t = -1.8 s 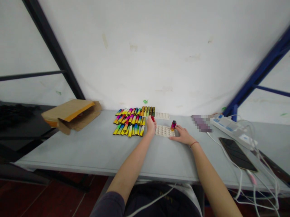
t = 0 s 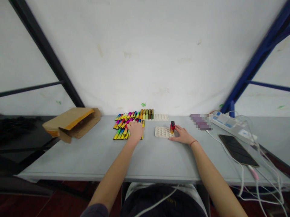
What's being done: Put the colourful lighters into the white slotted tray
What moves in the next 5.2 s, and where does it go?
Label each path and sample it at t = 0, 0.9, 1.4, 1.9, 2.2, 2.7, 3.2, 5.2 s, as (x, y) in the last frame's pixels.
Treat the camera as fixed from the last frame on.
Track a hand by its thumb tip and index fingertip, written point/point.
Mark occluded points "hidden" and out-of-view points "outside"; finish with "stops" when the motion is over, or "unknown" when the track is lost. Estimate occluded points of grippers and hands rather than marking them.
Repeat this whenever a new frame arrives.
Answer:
dark-topped yellow lighter: hidden (152, 130) (152, 127) (150, 128) (150, 128) (159, 127) (169, 131) (170, 130)
left hand: (143, 127)/(142, 128) (153, 122)/(153, 125) (151, 121)/(152, 128) (148, 122)/(150, 128) (148, 123)/(150, 129) (162, 127)/(162, 126) (170, 131)/(172, 127) (152, 120)/(154, 122)

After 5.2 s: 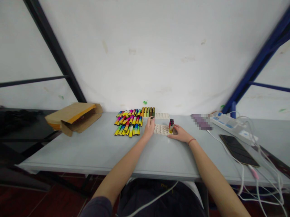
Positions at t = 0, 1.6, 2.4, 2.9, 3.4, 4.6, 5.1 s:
dark-topped gold lighter: (151, 121) (153, 123) (169, 130) stops
left hand: (153, 118)/(155, 120) (154, 119)/(155, 121) (170, 131)/(171, 128) (171, 132)/(173, 128) (139, 124)/(134, 126) (149, 114)/(148, 117) (151, 119)/(149, 126)

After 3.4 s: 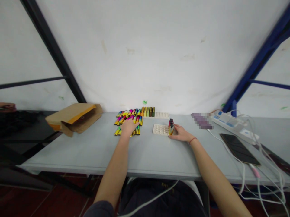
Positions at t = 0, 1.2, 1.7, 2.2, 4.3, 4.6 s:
blue-topped lighter: hidden (146, 118) (147, 121) (145, 121) (167, 123) (167, 123)
left hand: (139, 124)/(134, 125) (149, 114)/(148, 116) (151, 118)/(149, 125) (148, 118)/(148, 123) (163, 124)/(167, 118) (139, 123)/(138, 123)

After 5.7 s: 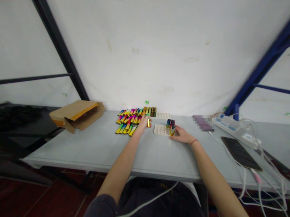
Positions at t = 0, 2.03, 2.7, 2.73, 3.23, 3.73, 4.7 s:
green and yellow lighter: (146, 118) (147, 120) (163, 123) (163, 123) (168, 125) stops
green and yellow lighter: hidden (137, 130) (137, 130) (137, 130) (137, 130) (140, 125) (147, 117)
left hand: (150, 116)/(149, 116) (146, 115)/(148, 121) (165, 123)/(166, 122) (166, 124)/(167, 122) (168, 125)/(171, 122) (150, 121)/(149, 123) (151, 117)/(150, 118)

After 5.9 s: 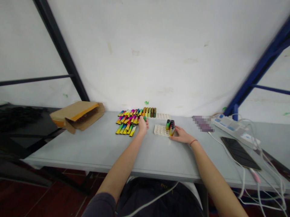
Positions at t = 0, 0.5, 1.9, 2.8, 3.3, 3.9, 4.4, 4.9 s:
green and yellow lighter: (145, 120) (145, 120) (167, 126) stops
dark-topped yellow lighter: hidden hidden hidden (153, 122) (148, 119) (152, 125) (148, 123) (146, 123)
left hand: (143, 117)/(146, 120) (142, 115)/(146, 120) (148, 126)/(149, 125) (155, 115)/(156, 118) (152, 116)/(149, 116) (150, 115)/(154, 122) (145, 119)/(148, 124) (144, 118)/(148, 124)

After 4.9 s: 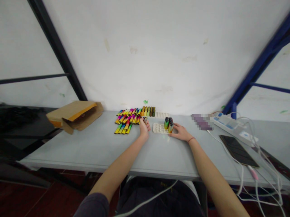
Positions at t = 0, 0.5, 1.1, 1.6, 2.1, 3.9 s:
dark-topped yellow lighter: (145, 122) (147, 123) (149, 121) (165, 126) stops
left hand: (143, 117)/(147, 123) (145, 117)/(148, 120) (152, 117)/(152, 118) (166, 126)/(167, 124) (163, 125)/(165, 121) (150, 114)/(152, 120)

